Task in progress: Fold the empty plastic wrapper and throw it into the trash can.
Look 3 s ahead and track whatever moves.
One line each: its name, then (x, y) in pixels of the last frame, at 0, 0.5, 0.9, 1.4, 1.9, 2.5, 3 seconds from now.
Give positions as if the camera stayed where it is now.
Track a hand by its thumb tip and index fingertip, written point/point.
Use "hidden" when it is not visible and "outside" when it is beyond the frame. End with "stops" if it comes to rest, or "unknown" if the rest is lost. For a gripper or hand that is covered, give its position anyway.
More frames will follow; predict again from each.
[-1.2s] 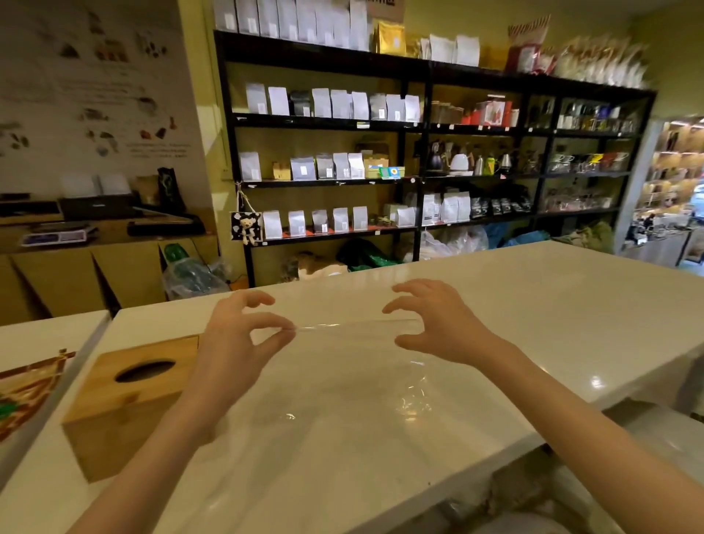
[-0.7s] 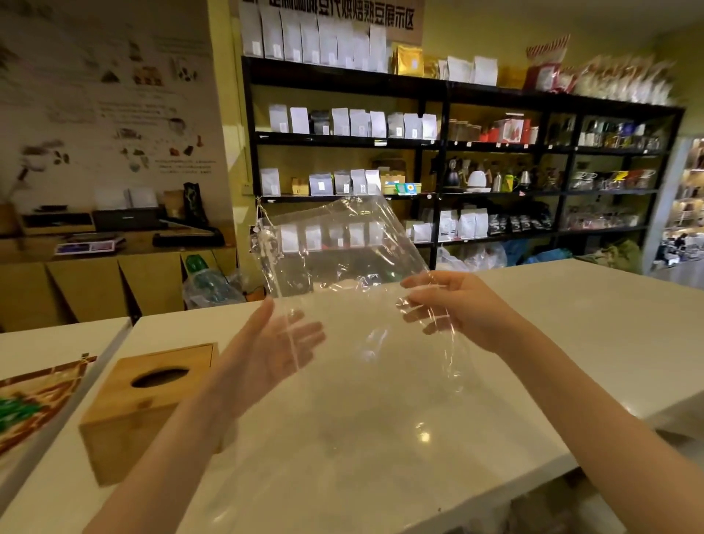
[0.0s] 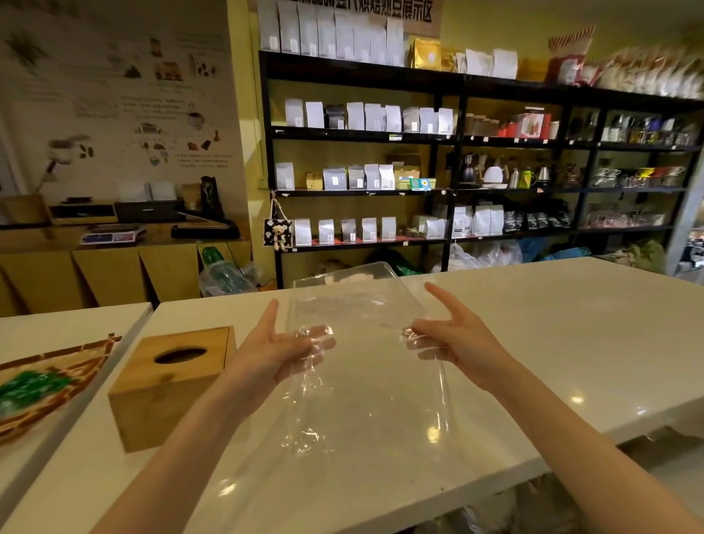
clear plastic wrapper: (365, 372) (356, 409) (380, 439) outside outside outside outside
left hand: (314, 341)/(286, 294) (305, 358)/(305, 347) (314, 464)/(319, 460) outside outside outside outside
right hand: (411, 323)/(416, 287) (407, 355)/(403, 345) (412, 335)/(398, 342) (401, 510)/outside outside outside outside

